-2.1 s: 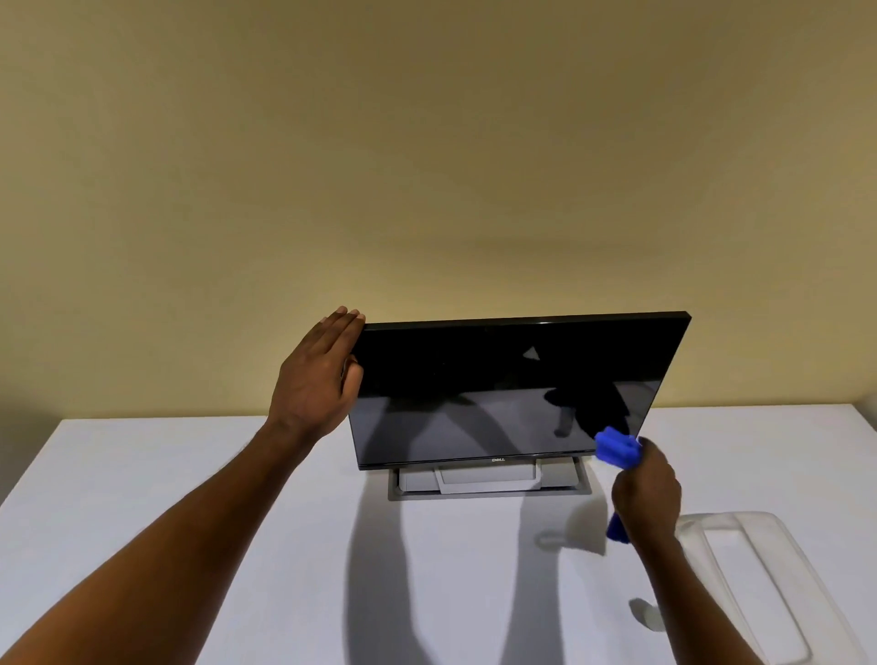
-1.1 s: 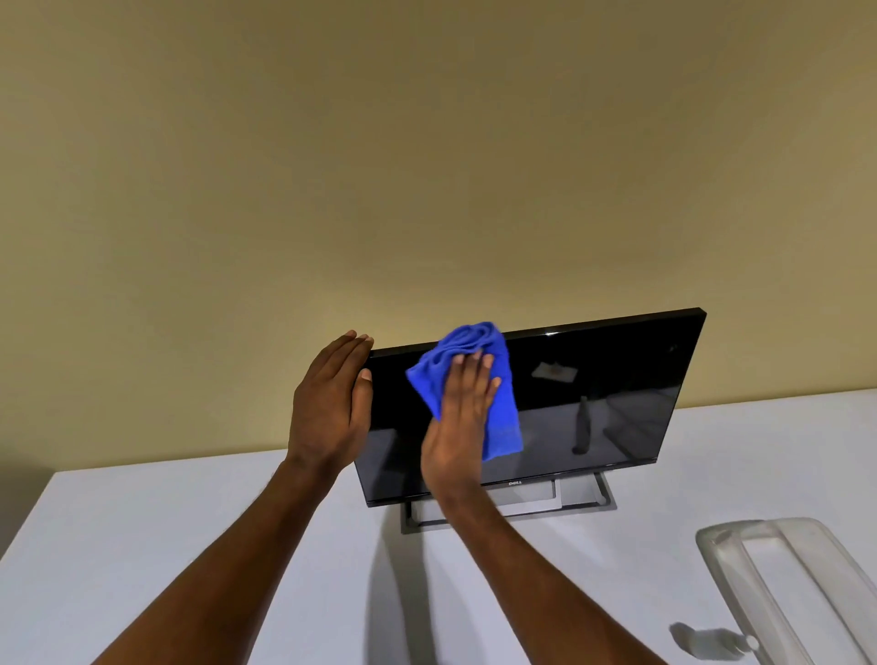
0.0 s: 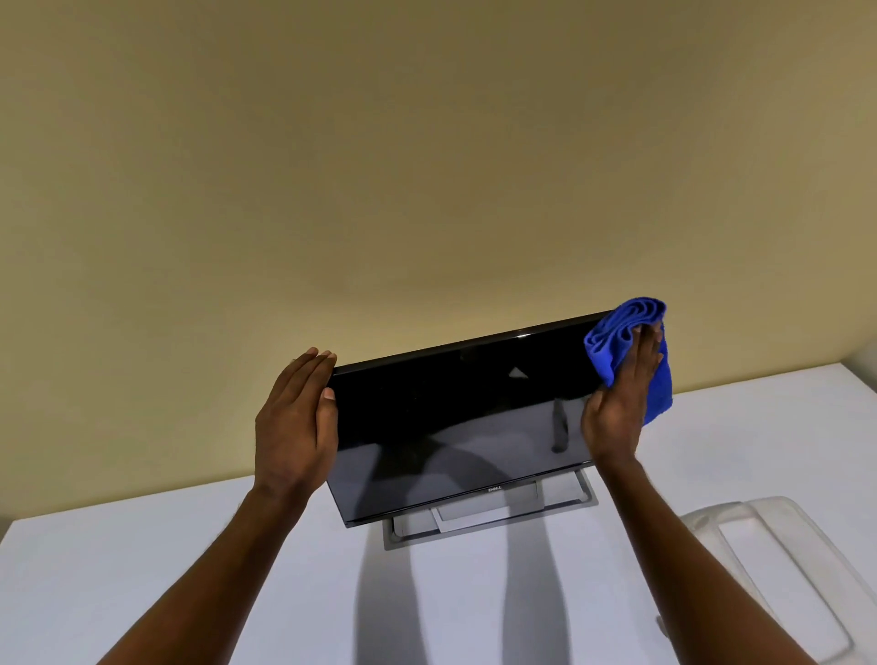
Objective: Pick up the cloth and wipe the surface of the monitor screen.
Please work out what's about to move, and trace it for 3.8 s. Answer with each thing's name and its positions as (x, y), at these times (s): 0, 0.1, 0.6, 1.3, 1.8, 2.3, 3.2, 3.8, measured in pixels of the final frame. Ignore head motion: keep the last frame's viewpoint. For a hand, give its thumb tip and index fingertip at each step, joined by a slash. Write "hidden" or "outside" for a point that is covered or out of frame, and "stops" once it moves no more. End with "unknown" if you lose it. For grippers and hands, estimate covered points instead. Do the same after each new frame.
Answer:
blue microfiber cloth: (630, 357) (642, 360) (501, 396) (536, 423) (635, 412) (479, 409) (550, 499) (598, 440)
right hand: (617, 394)/(647, 330) (611, 397)/(659, 347) (468, 419)/(502, 370) (537, 439)/(522, 391) (599, 419)/(632, 383) (447, 439)/(469, 388) (556, 510)/(519, 478) (591, 426)/(597, 413)

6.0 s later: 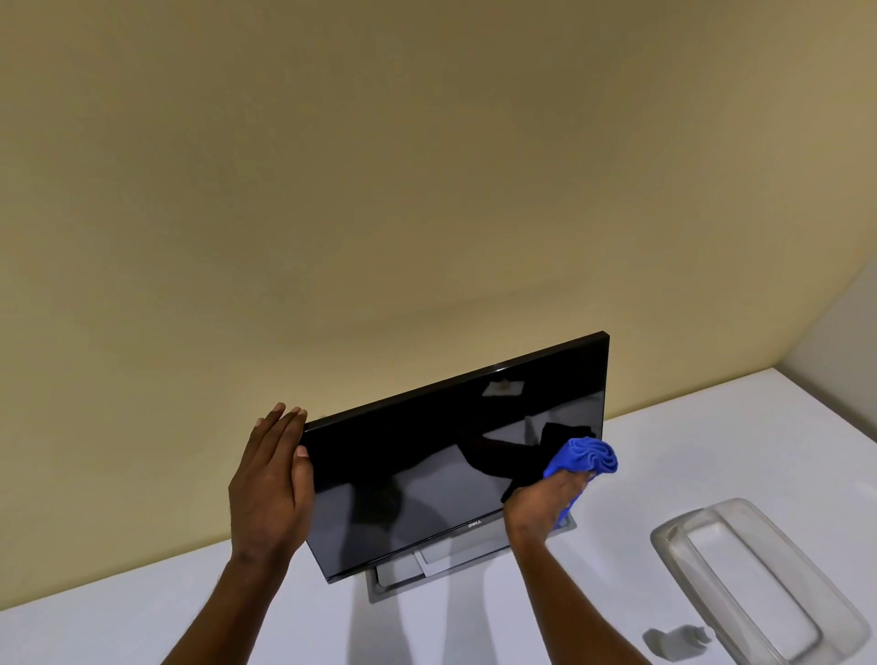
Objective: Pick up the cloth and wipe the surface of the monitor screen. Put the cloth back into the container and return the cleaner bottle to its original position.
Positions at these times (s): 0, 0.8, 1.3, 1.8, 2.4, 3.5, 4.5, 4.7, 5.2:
blue microfiber cloth: (575, 470) (503, 548) (586, 538) (753, 542) (750, 567) (746, 588) (768, 589) stops
small clear spray bottle: (692, 639) (692, 639) (692, 639) (692, 639) (692, 639) (692, 639) (692, 639) (709, 630) (831, 597)
left hand: (291, 447)/(299, 416) (297, 453)/(290, 414) (340, 456)/(315, 412) (471, 536)/(441, 490) outside/(537, 624) outside/(563, 651) outside/(586, 651) stops
right hand: (532, 489)/(577, 473) (521, 544)/(504, 517) (600, 549)/(580, 507) (768, 538)/(736, 505) (767, 575)/(729, 547) (748, 584)/(738, 542) (687, 653)/(674, 620) (707, 642)/(695, 611) (833, 606)/(832, 579)

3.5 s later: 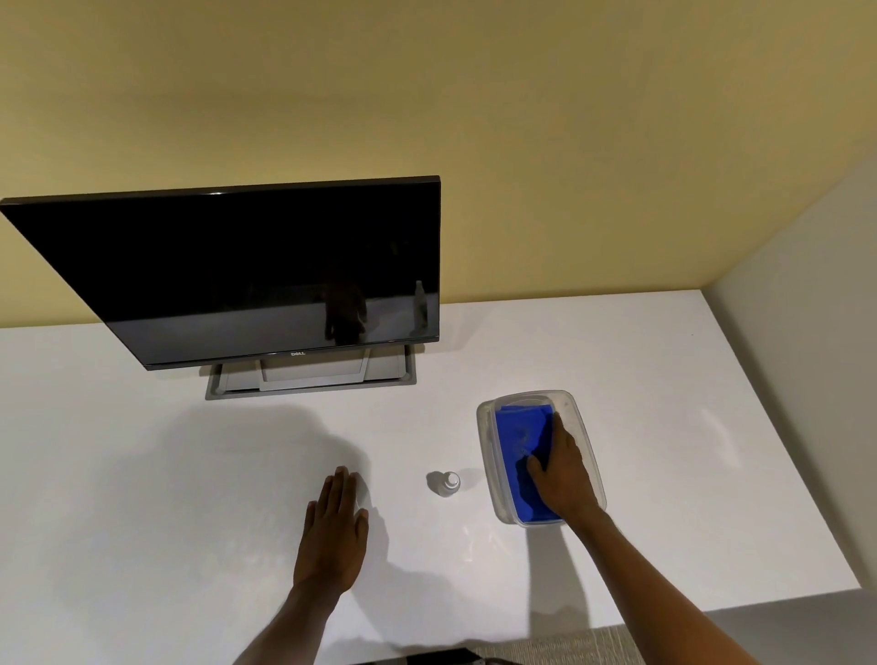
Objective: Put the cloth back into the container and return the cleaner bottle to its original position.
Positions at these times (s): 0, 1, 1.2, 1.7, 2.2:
small clear spray bottle: (449, 483) (449, 483) (457, 478) (572, 478) (589, 496)
left hand: (358, 507)/(349, 469) (386, 518)/(369, 473) stops
right hand: (528, 458)/(542, 426) (438, 491)/(442, 467) (446, 485)/(451, 462) (567, 484)/(576, 465) (582, 508)/(589, 492)

